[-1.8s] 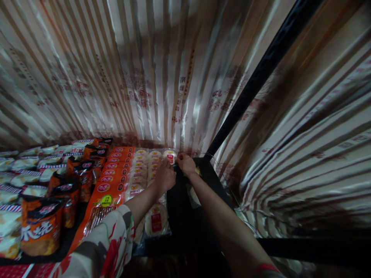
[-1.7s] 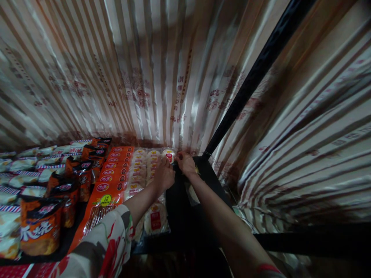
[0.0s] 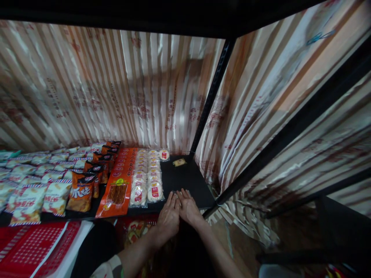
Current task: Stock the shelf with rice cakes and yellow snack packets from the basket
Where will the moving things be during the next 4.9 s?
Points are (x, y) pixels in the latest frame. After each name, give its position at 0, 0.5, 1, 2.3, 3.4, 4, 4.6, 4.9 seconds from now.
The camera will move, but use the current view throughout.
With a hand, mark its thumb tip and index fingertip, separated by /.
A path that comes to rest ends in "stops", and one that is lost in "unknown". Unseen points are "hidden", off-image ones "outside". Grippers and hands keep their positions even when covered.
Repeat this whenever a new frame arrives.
white rice cake packet with red label: (179, 194) (179, 197) (173, 195) (175, 185) (168, 162) (169, 159) (166, 157) (166, 157)
left hand: (178, 215)/(179, 199) (175, 202)/(177, 195) (167, 192)/(165, 193) (171, 189)/(169, 186) (163, 160)/(164, 159) (163, 157)/(164, 156) (165, 170)/(169, 166) (166, 169)/(169, 166)

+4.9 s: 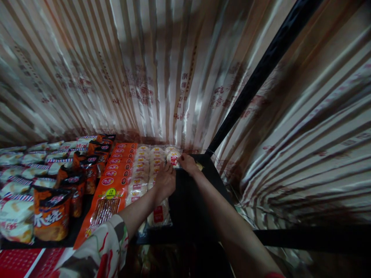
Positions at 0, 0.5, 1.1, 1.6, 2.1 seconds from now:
left hand: (174, 178)/(177, 172) (174, 177)/(175, 171) (174, 177)/(174, 170) (181, 190)/(183, 178) (183, 249)/(190, 231)
right hand: (179, 159)/(179, 160) (176, 161)/(178, 157) (176, 163)/(179, 158) (182, 165)/(181, 160) (180, 209)/(175, 199)

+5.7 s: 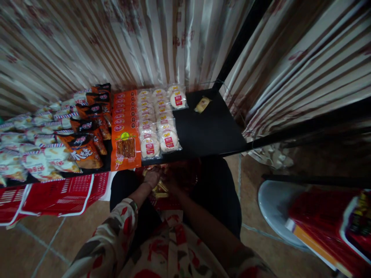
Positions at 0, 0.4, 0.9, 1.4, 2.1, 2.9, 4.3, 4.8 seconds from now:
white rice cake packet with red label: hidden (162, 178) (163, 181) (169, 185) (173, 183) (176, 187) (185, 167) (190, 158)
left hand: (158, 175)/(162, 173) (158, 177)/(161, 174) (161, 175)/(163, 172) (162, 177)/(166, 173) (170, 180)/(171, 178) (169, 181)/(166, 181) (188, 180)/(180, 171) (192, 170)/(189, 168)

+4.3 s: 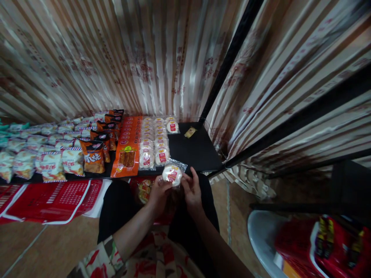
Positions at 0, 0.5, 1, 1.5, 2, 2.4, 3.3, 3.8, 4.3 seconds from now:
white rice cake packet with red label: (173, 175) (178, 169) (183, 160) (183, 151) (179, 139) (176, 133) (174, 129) stops
left hand: (174, 182)/(169, 177) (178, 178)/(176, 177) (180, 177)/(177, 164) (183, 170)/(182, 155) (185, 150)/(181, 144) (184, 141)/(181, 138) (181, 136)/(178, 134) stops
right hand: (183, 178)/(189, 168) (182, 173)/(183, 167) (188, 164)/(188, 157) (187, 154)/(187, 149) (183, 142)/(182, 139) (181, 137)/(179, 134) (181, 132)/(180, 132) stops

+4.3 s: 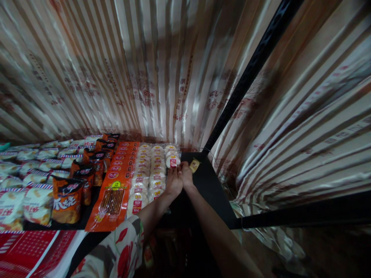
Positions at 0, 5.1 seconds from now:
left hand: (179, 173)/(179, 167) (145, 258)/(151, 245)
right hand: (180, 167)/(179, 165) (148, 243)/(152, 239)

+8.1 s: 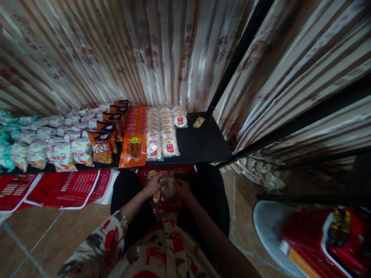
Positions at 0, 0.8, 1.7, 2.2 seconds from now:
white rice cake packet with red label: (168, 188) (177, 178) (182, 168) (186, 162)
left hand: (168, 182)/(169, 176) (171, 174)/(172, 178) (175, 169)/(173, 163) (182, 164)/(178, 161)
right hand: (173, 181)/(170, 182) (180, 173)/(174, 171) (191, 175)/(185, 171) (193, 164)/(190, 156)

